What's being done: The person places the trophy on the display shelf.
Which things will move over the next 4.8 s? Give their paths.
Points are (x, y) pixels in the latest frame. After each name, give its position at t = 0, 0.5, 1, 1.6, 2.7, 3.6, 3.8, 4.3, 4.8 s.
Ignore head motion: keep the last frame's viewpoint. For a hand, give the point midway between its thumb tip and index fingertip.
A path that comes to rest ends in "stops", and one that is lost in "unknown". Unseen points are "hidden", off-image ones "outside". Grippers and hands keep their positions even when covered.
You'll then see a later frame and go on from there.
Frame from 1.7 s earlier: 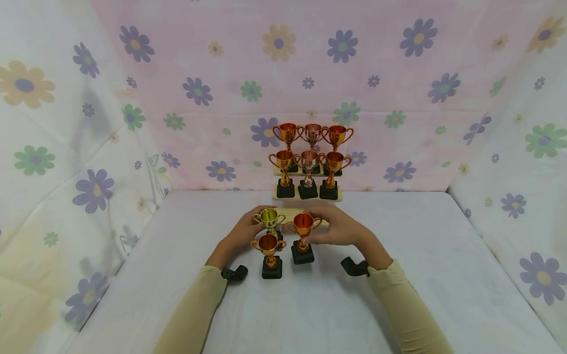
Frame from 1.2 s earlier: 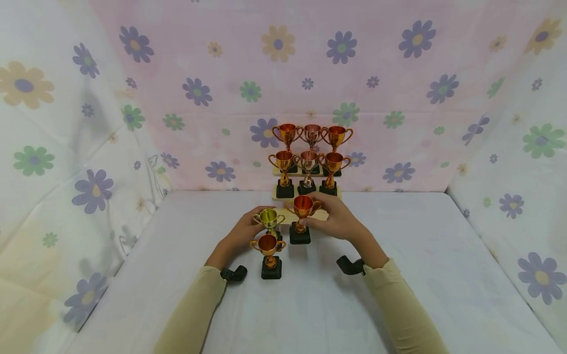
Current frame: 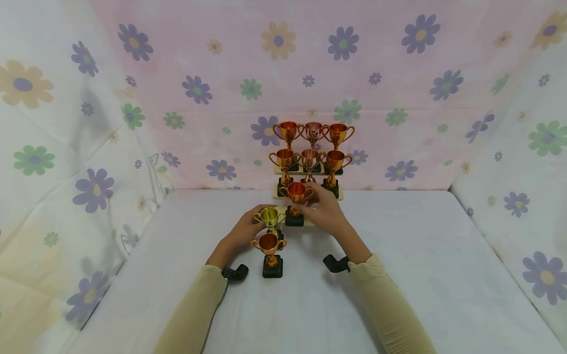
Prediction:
red-orange trophy with black base: (296, 205) (293, 204) (288, 201) (286, 200) stops
right hand: (289, 197) (288, 201) (286, 206) (284, 207) (285, 208) (269, 221) stops

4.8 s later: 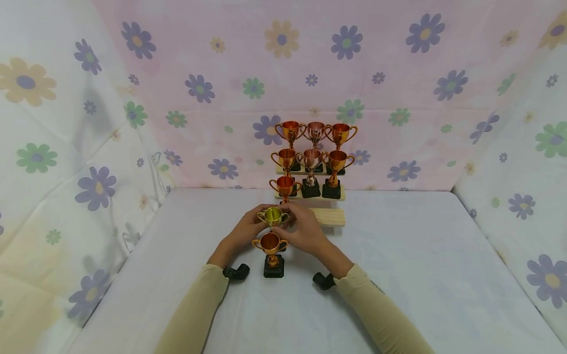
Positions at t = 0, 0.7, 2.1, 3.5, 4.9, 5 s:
yellow-gold trophy with black base: (275, 226) (285, 226) (308, 206) (310, 201) stops
right hand: (268, 219) (278, 215) (306, 195) (308, 193) (308, 198) (308, 198)

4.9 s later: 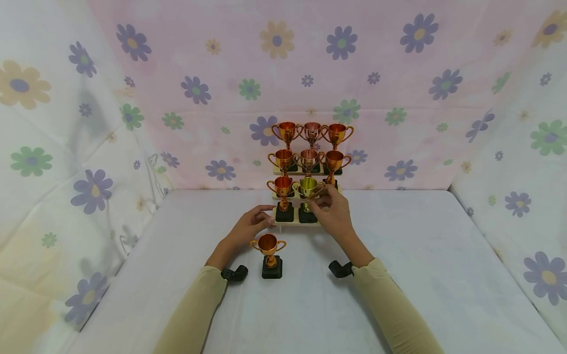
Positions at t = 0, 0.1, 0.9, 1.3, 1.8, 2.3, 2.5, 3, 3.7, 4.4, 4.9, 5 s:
bronze-orange trophy with black base: (270, 256) (270, 256) (270, 256) (270, 256) (270, 256) (270, 256) (270, 256) (270, 257) (281, 247) (297, 233) (311, 223) (313, 220)
right hand: (305, 198) (305, 198) (316, 185) (311, 196) (287, 225) (266, 247) (261, 250) (260, 248) (271, 239) (290, 224) (305, 214) (308, 212)

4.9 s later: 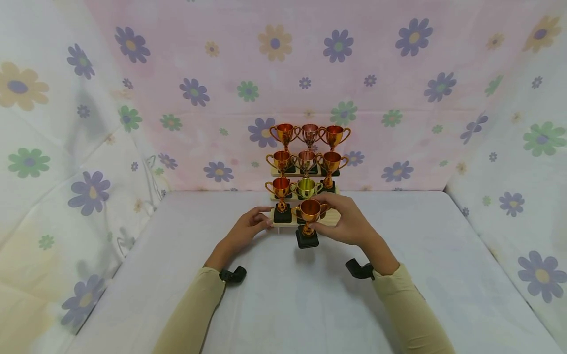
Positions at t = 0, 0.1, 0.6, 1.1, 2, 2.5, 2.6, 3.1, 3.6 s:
bronze-orange trophy with black base: (309, 223) (311, 221) (323, 211) (333, 202) (333, 198) (330, 201) stops
right hand: (303, 215) (306, 213) (320, 202) (331, 193) (332, 189) (328, 191) (328, 192) (328, 191) (333, 191)

